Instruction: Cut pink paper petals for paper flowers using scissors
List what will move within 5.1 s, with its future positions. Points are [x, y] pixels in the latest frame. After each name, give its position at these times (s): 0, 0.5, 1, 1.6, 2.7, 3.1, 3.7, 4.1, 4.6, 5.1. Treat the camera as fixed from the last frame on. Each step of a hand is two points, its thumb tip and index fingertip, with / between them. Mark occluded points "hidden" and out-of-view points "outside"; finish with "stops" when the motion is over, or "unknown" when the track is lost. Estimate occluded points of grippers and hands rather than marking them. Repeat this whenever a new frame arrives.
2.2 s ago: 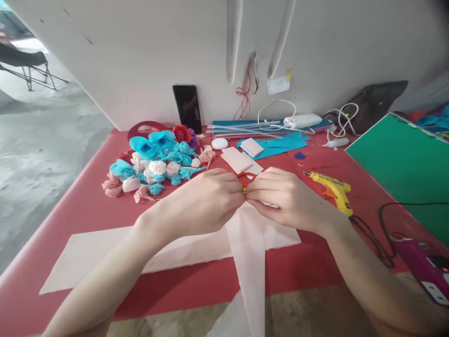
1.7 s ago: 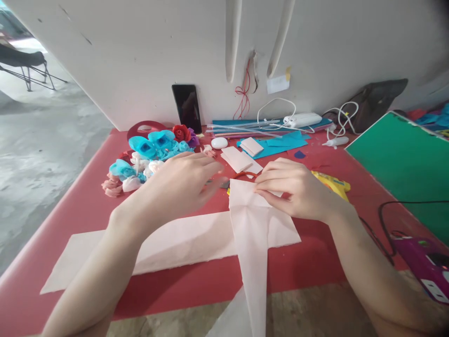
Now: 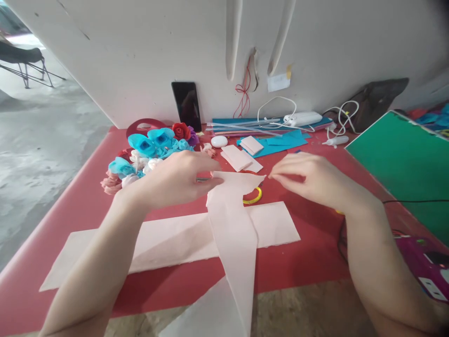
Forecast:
pale pink crepe paper strip: [235, 234] [235, 234] [258, 219] [250, 213] [246, 217] [245, 213] [248, 213] [247, 215] [245, 226] [243, 228]
left hand: [219, 178]/[210, 187] [232, 190]/[238, 183] unknown
right hand: [275, 179]/[270, 184] [253, 182]/[252, 186] [287, 156]/[288, 161] [290, 141]/[288, 144] [269, 150]/[268, 153] [262, 160]/[256, 151] [259, 167]/[252, 156] [262, 166]/[258, 156] [264, 167]/[260, 162] [276, 172]/[259, 171]

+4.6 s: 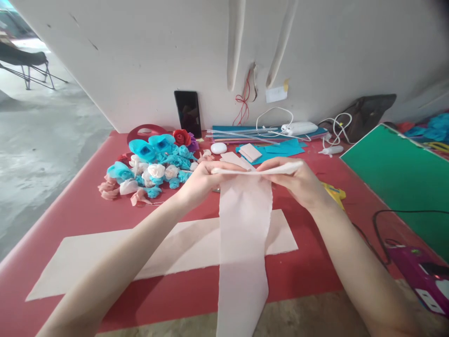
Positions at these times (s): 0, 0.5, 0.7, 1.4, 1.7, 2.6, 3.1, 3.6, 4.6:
pale pink crepe paper strip: [244, 234] [242, 236] [240, 236] [236, 245] [237, 247] [246, 242] [249, 222] [241, 216] [243, 211]
left hand: [236, 176]/[241, 175] [229, 187]/[246, 179] [219, 188]/[246, 183] [238, 192]/[251, 196] [238, 195]/[253, 199] [227, 188]/[247, 190] [225, 151]/[245, 165] [255, 190]/[250, 187] [242, 174]/[244, 162]
right hand: [262, 176]/[259, 170] [274, 180]/[258, 179] [267, 176]/[256, 185] [258, 190]/[257, 206] [261, 193]/[265, 210] [261, 175]/[258, 179] [282, 154]/[278, 159] [287, 151]/[282, 158] [256, 186]/[252, 172]

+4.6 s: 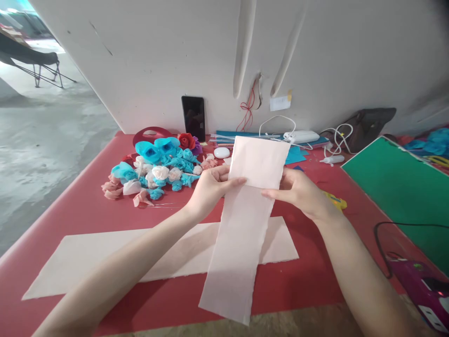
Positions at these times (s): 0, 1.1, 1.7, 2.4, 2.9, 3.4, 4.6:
pale pink crepe paper strip: [246, 217] [258, 232] [272, 256] [281, 262] [283, 261] [278, 247] [239, 239]
left hand: [246, 180]/[248, 168] [237, 180]/[244, 174] [242, 212]/[246, 216] [251, 211]/[263, 212] [246, 203]/[259, 201] [244, 207]/[245, 195] [195, 236]/[188, 217]
right hand: [259, 193]/[255, 178] [259, 222]/[249, 214] [275, 240]/[286, 245] [277, 229]/[287, 240] [268, 233]/[285, 245] [266, 226]/[284, 241] [258, 222]/[243, 219]

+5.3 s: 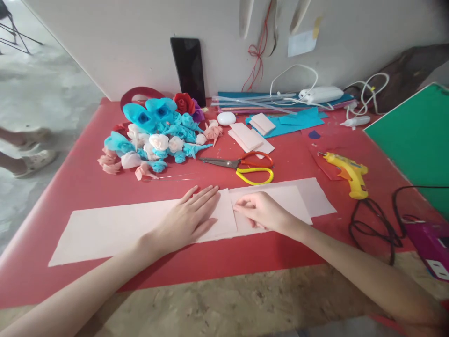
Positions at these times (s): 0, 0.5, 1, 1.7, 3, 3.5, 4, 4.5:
pale pink crepe paper strip: [246, 212] [246, 212] [247, 212] [252, 210] [253, 210] stops
left hand: [214, 220]/[221, 196] [216, 221]/[222, 198] [215, 221]/[223, 198] [216, 222]/[223, 197] [182, 235]/[201, 208] [188, 226]/[207, 203] [174, 284]/[202, 259] [225, 211]/[240, 215]
right hand: [236, 208]/[236, 215] [233, 206]/[237, 215] [235, 208]/[238, 215] [234, 216]/[219, 205] [235, 223]/[223, 203] [234, 223]/[223, 202] [233, 223]/[223, 203] [246, 209]/[236, 188]

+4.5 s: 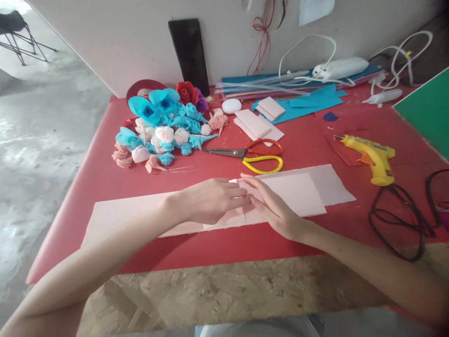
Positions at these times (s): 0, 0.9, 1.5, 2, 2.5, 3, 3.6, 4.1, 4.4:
pale pink crepe paper strip: [263, 199] [240, 202] [255, 200] [259, 201] stops
left hand: [231, 201]/[247, 205] [157, 210]/[179, 216] [196, 202]/[222, 206] [215, 210]/[238, 195] [232, 222]/[242, 194] [209, 220]/[231, 207] [189, 234]/[214, 223] [192, 225]/[210, 201] [193, 223]/[210, 201]
right hand: [253, 198]/[242, 177] [250, 203]/[236, 189] [249, 203]/[235, 187] [261, 194]/[250, 180] [256, 200]/[242, 183] [243, 209]/[231, 190] [242, 212]/[231, 192] stops

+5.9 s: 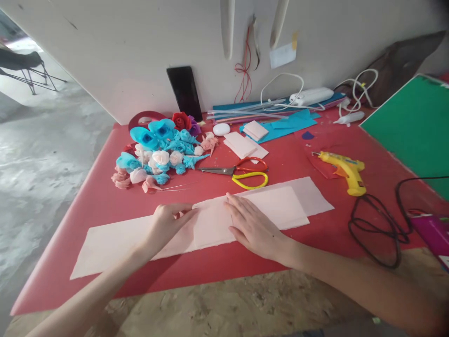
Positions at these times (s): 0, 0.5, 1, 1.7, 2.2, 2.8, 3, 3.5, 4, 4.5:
pale pink crepe paper strip: [250, 215] [246, 212] [243, 163] [250, 141] [259, 197] [246, 187] [248, 195] [243, 183] [262, 188] [282, 182]
left hand: [197, 210]/[191, 219] [202, 207]/[200, 215] [215, 139]/[226, 135] [231, 142]/[237, 152] [230, 155]/[245, 152] [196, 186]/[251, 173] [211, 197]/[260, 177] [209, 177]/[242, 165] [224, 181]/[253, 177] [221, 174]/[239, 177]
right hand: [232, 225]/[223, 204] [235, 201]/[231, 176] [240, 129]/[235, 133] [260, 140]/[246, 119] [275, 153]/[265, 150] [280, 151]/[271, 171] [265, 176]/[259, 190] [295, 137]/[287, 143] [262, 156]/[261, 169] [279, 155]/[278, 164]

